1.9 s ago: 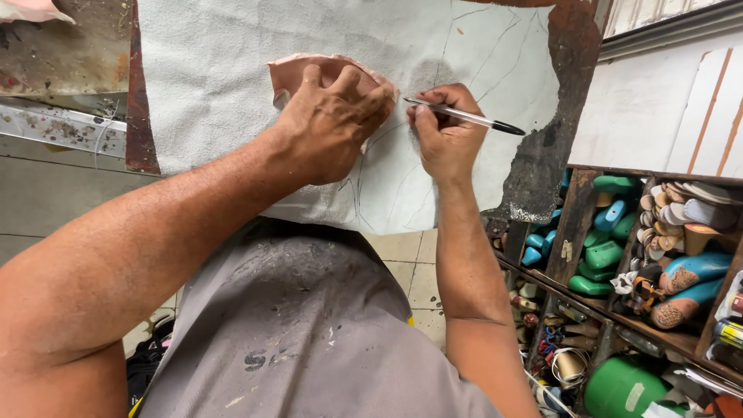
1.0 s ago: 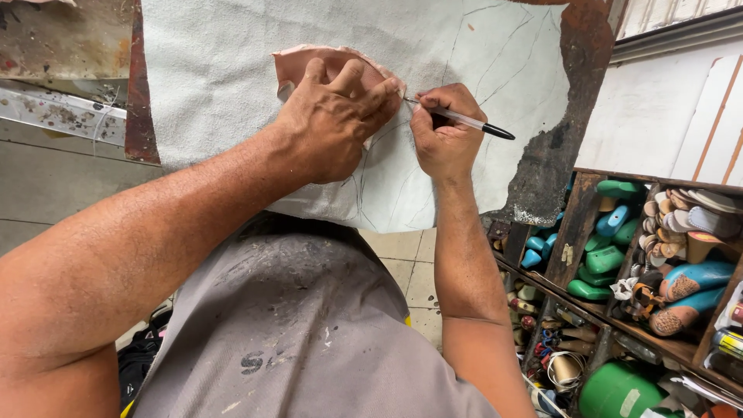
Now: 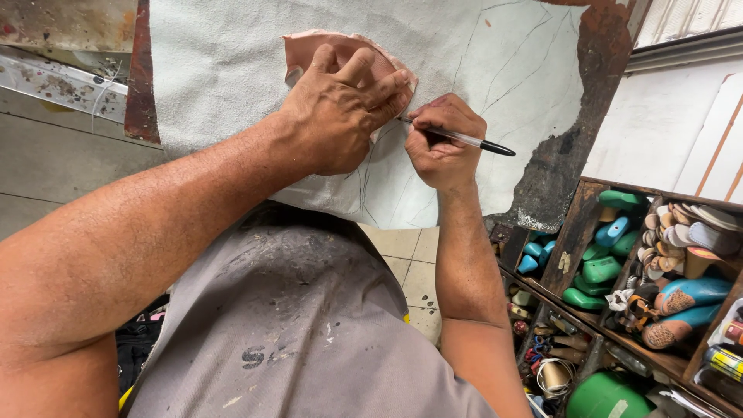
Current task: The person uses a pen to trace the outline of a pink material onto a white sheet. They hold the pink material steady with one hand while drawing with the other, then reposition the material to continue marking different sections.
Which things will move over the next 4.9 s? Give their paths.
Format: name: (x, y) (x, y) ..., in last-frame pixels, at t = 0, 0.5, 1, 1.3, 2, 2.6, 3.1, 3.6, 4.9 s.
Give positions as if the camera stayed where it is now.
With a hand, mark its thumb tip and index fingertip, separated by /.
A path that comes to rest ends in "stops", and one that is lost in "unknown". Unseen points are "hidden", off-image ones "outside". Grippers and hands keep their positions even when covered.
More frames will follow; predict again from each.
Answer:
clear ballpoint pen with black cap: (457, 136) (470, 120) (473, 111) (481, 101) (456, 75) (489, 99) (459, 133) (402, 123) (446, 144)
left hand: (372, 131)/(409, 89) (370, 131)/(410, 88) (372, 130)/(413, 88) (374, 131)/(414, 87) (359, 134)/(403, 99) (361, 132)/(402, 102) (375, 124)/(406, 106) (373, 120)/(394, 119) (377, 116)/(392, 115)
right hand: (415, 128)/(418, 127) (430, 110)/(429, 107) (439, 93)/(438, 92) (440, 85)/(446, 84) (414, 62)/(423, 57) (439, 90)/(447, 86) (416, 123)/(418, 119) (417, 140)/(397, 111) (408, 130)/(404, 125)

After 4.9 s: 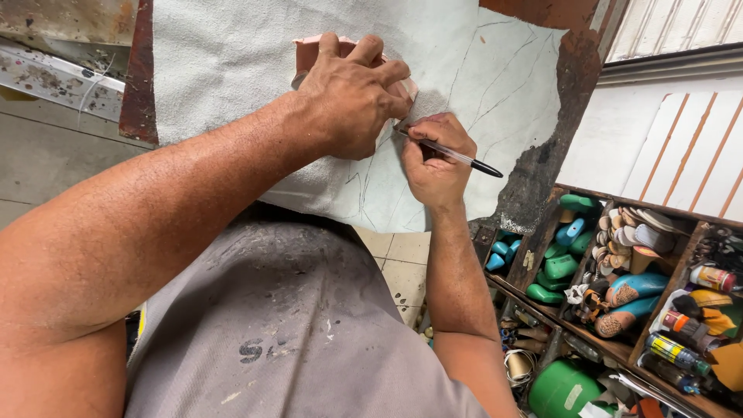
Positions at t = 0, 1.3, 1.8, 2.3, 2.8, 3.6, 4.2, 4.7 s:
clear ballpoint pen with black cap: (448, 152) (438, 155) (435, 168) (437, 167) (438, 153) (432, 169) stops
right hand: (411, 137)/(410, 133) (409, 132)/(405, 133) (404, 146)/(398, 155) (407, 147)/(400, 149) (411, 128)/(406, 125) (392, 153)/(393, 157) stops

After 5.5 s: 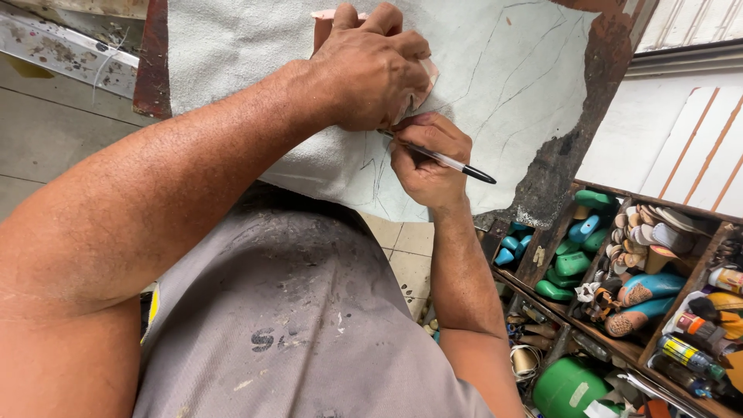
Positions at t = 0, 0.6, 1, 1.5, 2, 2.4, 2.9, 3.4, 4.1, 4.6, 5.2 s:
clear ballpoint pen with black cap: (438, 157) (433, 143) (413, 133) (396, 146) (381, 146) (389, 151) (494, 121) (506, 89) (478, 51) (452, 35) (480, 40)
left hand: (408, 108)/(409, 103) (401, 109)/(406, 109) (353, 111)/(384, 114) (325, 105)/(387, 119) (362, 95)/(369, 112) (338, 120)/(372, 108) (398, 116)/(389, 113) (410, 120)/(437, 73) (405, 125)/(437, 73) (404, 132)/(419, 87) (401, 131)/(422, 86)
right hand: (398, 134)/(397, 140) (402, 134)/(392, 136) (378, 124)/(368, 118) (357, 119)/(354, 124) (338, 117)/(342, 122) (343, 134)/(341, 133) (453, 106)/(456, 97) (464, 74)/(467, 72) (437, 40)/(440, 39) (403, 17)/(411, 18) (426, 22)/(437, 18)

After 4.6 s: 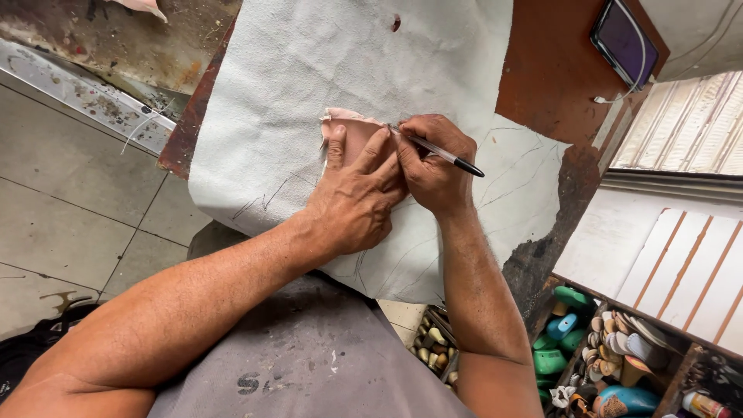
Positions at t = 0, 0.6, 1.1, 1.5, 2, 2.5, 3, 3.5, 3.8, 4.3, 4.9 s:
clear ballpoint pen with black cap: (435, 150) (459, 157) (441, 153) (425, 143) (410, 132) (399, 127) (384, 120) (343, 100) (344, 116) (319, 94) (428, 75)
left hand: (387, 216)/(406, 181) (384, 216)/(408, 181) (381, 217)/(404, 180) (385, 214)/(398, 185) (382, 214)/(396, 188) (381, 211)/(396, 181) (382, 212)/(392, 172) (388, 215)/(417, 166) (381, 212)/(415, 171) (393, 215)/(399, 155) (386, 213)/(405, 163)
right hand: (397, 129)/(404, 132) (417, 135)/(425, 134) (403, 133)/(410, 133) (385, 126)/(391, 124) (368, 116)/(373, 116) (354, 116)/(361, 115) (341, 115)/(345, 111) (350, 123)/(350, 121) (345, 128)/(315, 113) (341, 103)/(338, 113) (385, 68)/(386, 103)

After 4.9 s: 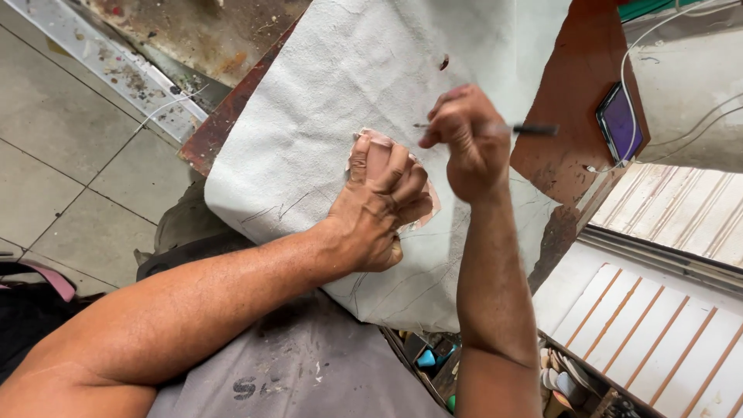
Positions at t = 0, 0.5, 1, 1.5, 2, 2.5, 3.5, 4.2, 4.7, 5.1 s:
clear ballpoint pen with black cap: (485, 128) (465, 158) (451, 150) (428, 144) (420, 146) (413, 153) (410, 159) (511, 242) (460, 264) (402, 225)
left hand: (396, 239)/(424, 194) (392, 239)/(434, 194) (395, 237)/(440, 194) (394, 239)/(429, 204) (392, 236)/(426, 201) (394, 242)/(404, 207) (398, 242)/(391, 189) (403, 212)/(413, 182) (381, 176)/(391, 168) (373, 165)/(380, 170)
right hand: (448, 112)/(433, 141) (427, 148)/(431, 150) (411, 136)/(415, 142) (386, 130)/(391, 135) (382, 134)/(387, 140) (372, 141)/(379, 147) (375, 141)/(380, 148) (489, 220)/(498, 223) (412, 237)/(428, 238) (366, 191)/(376, 195)

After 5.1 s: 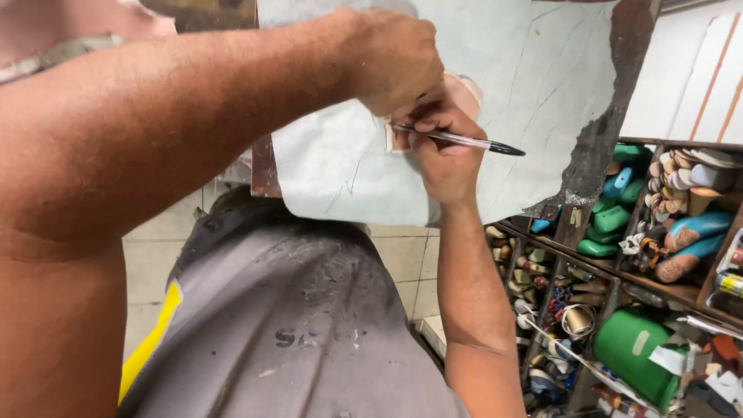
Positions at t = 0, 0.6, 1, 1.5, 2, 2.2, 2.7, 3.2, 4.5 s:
clear ballpoint pen with black cap: (457, 139) (442, 147) (442, 142) (443, 144) (438, 150) (441, 146) (444, 145) (473, 138) (515, 169)
left hand: (400, 99)/(408, 98) (389, 92)/(397, 102) (407, 98)/(401, 105) (399, 93)/(400, 104) (391, 92)/(392, 105) (387, 87)/(392, 111) (386, 91)/(397, 112) (401, 106)/(410, 87) (426, 111)/(402, 118)
right hand: (409, 128)/(420, 127) (405, 131)/(405, 135) (410, 127)/(408, 127) (406, 121)/(407, 130) (399, 132)/(402, 136) (408, 128)/(407, 133) (411, 135)/(410, 137) (436, 143)/(443, 138) (486, 159)/(497, 156)

